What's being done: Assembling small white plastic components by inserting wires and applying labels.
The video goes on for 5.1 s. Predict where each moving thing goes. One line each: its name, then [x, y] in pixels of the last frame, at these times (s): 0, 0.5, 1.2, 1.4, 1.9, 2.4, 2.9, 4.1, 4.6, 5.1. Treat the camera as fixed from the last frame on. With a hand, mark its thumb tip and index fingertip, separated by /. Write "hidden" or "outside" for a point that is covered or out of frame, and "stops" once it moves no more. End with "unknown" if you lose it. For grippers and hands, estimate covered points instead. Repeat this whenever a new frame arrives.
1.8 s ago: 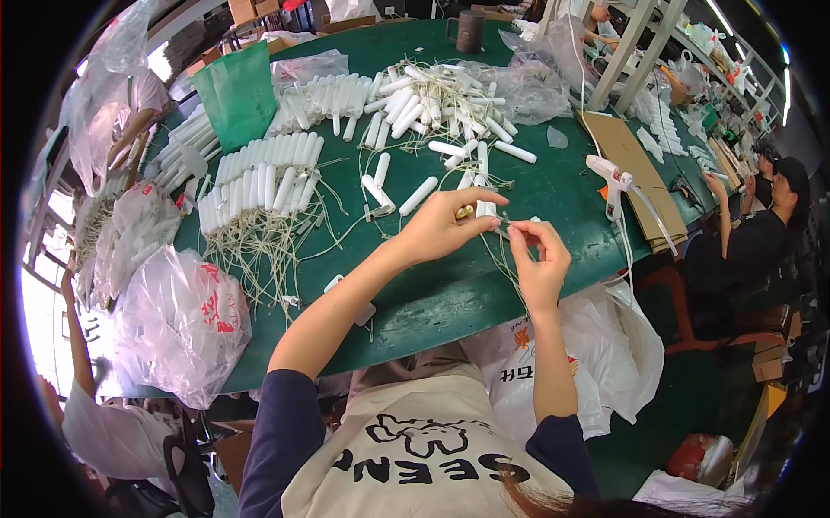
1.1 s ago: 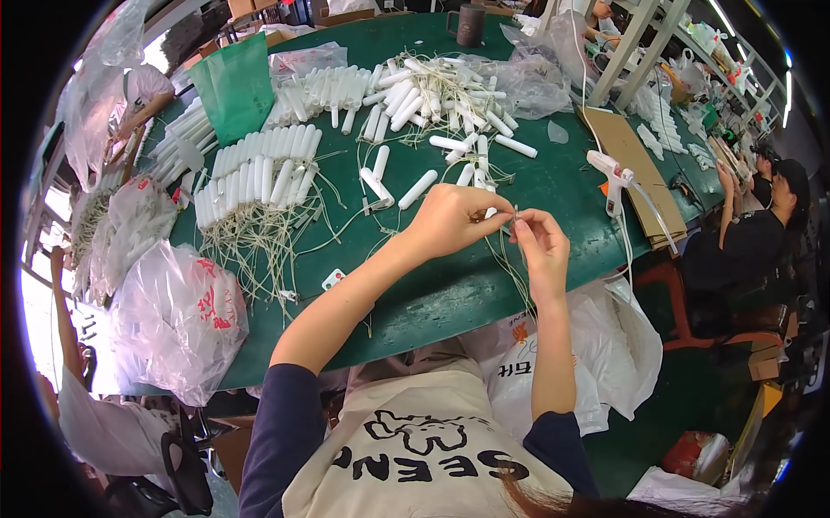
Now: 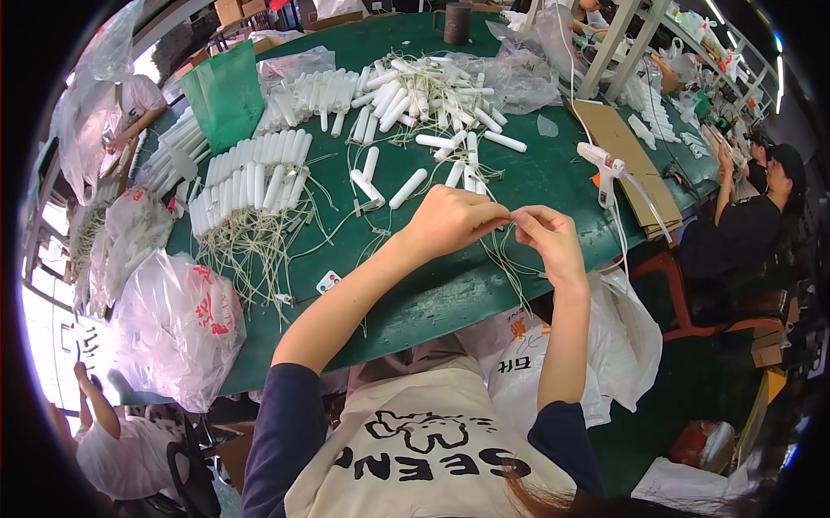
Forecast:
left hand: [499, 222]/[501, 216] [494, 227]/[501, 222] [483, 233]/[501, 223] [478, 235]/[494, 226] [472, 232]/[485, 223] [465, 232]/[479, 224] [459, 228]/[466, 219] [486, 218]/[488, 217] [494, 231]/[497, 226] [488, 238]/[483, 231]
right hand: [518, 214]/[512, 215] [530, 209]/[521, 210] [526, 212]/[527, 203] [511, 204]/[514, 199] [496, 205]/[499, 200] [489, 212]/[494, 206] [488, 224]/[488, 215] [510, 229]/[511, 226] [511, 231]/[513, 225] [508, 253]/[511, 234]

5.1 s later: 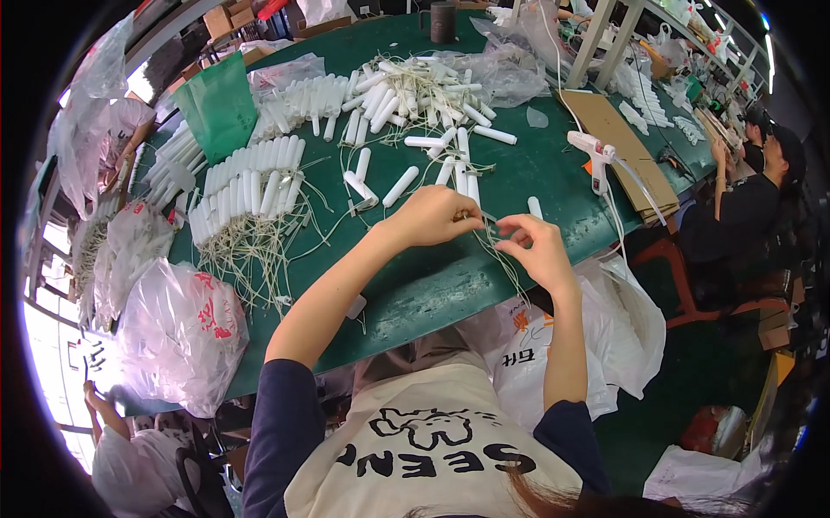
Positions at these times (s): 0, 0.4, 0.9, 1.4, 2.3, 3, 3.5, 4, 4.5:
white plastic tube with wire: [536, 210] [535, 213] [538, 199] [586, 250] [617, 241] [635, 227] [524, 307] [428, 338] [427, 332]
small yellow-handled screwdriver: hidden hidden hidden [437, 365] [385, 357] [380, 362] [379, 345] [378, 325] [381, 313]
left hand: [480, 230]/[475, 224] [447, 234]/[443, 223] [466, 308]/[466, 264] [469, 386]/[471, 343] [405, 347]/[412, 367] [404, 363]/[398, 375] [375, 336]/[391, 309] [381, 334]/[389, 301] [380, 321]/[398, 289]
right hand: [501, 244]/[503, 225] [536, 220]/[555, 218] [548, 219]/[534, 219] [574, 266]/[538, 237] [606, 257]/[589, 215] [628, 249]/[616, 197] [526, 329]/[511, 295] [445, 349]/[440, 328] [445, 344]/[440, 323]

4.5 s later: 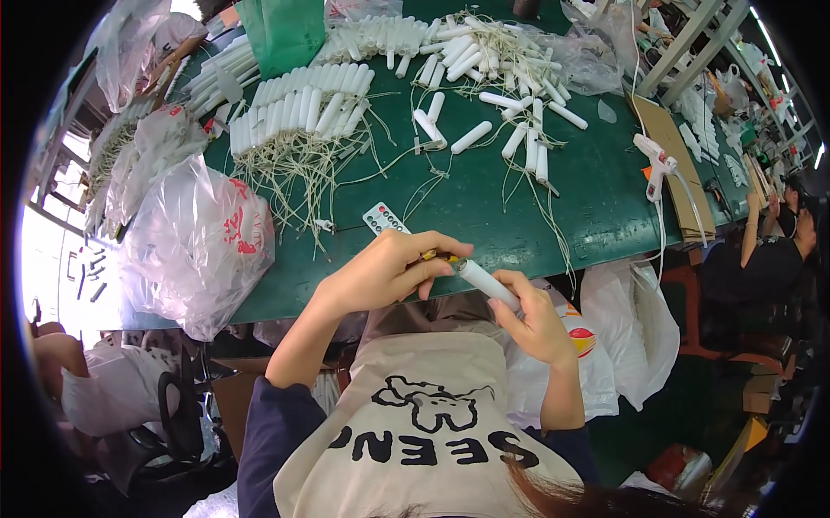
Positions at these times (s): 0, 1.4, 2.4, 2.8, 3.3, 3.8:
white plastic tube with wire: [489, 285] [466, 283] [446, 274] [428, 265] [456, 256] [454, 271]
small white remote control: [386, 225] [386, 225] [388, 228] [418, 213] stops
thin brass rod with white end piece: [318, 207] [318, 207] hidden hidden hidden [435, 245]
left hand: [437, 264]/[463, 235] [439, 255]/[461, 213] [375, 227]/[369, 217] [379, 223]/[375, 218] [373, 215]/[369, 211] [431, 239]/[429, 233]
right hand: [494, 304]/[492, 281] [470, 298]/[468, 276] [450, 293]/[444, 273] [432, 284]/[416, 269] [455, 275]/[446, 258] [451, 288]/[445, 267]

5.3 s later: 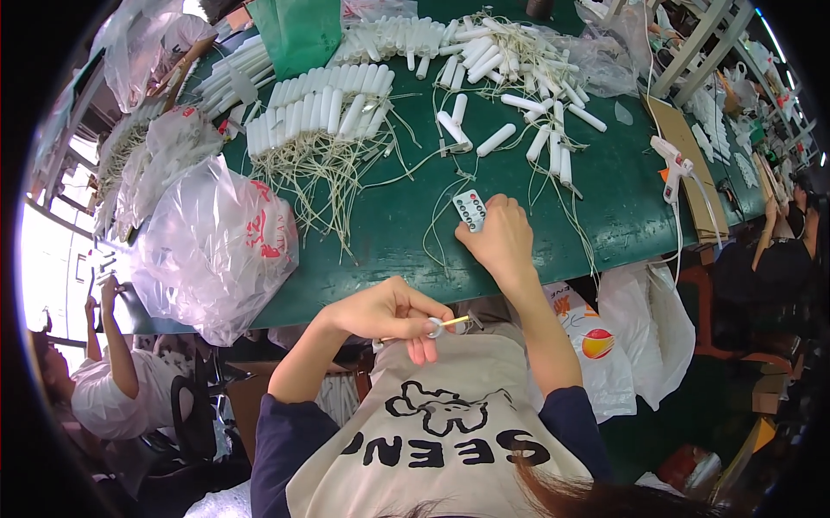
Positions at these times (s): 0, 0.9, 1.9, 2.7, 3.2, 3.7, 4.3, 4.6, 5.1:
white plastic tube with wire: [445, 326] [467, 297] [495, 293] [501, 299] [487, 266] [546, 272] [515, 263] [516, 253] [503, 250]
small white remote control: [472, 212] [555, 270] [565, 268] [525, 223] [528, 233] stops
thin brass rod with white end piece: [428, 329] [459, 295] [472, 288] [476, 294] [457, 256] hidden hidden hidden hidden
left hand: [432, 328]/[454, 328] [459, 295]/[475, 298] [490, 284]/[503, 293] [493, 292]/[507, 302] [476, 250]/[489, 261] [477, 236]/[473, 231] [512, 224]/[505, 267] [499, 203]/[504, 249] [494, 256]/[494, 242]
right hand: [466, 226]/[493, 211] [557, 252]/[551, 277] [566, 252]/[566, 276] [526, 217]/[540, 226] [513, 252]/[522, 223] [544, 282]/[549, 260] [539, 271]/[528, 249] [542, 266]/[534, 241] [490, 276]/[507, 248]

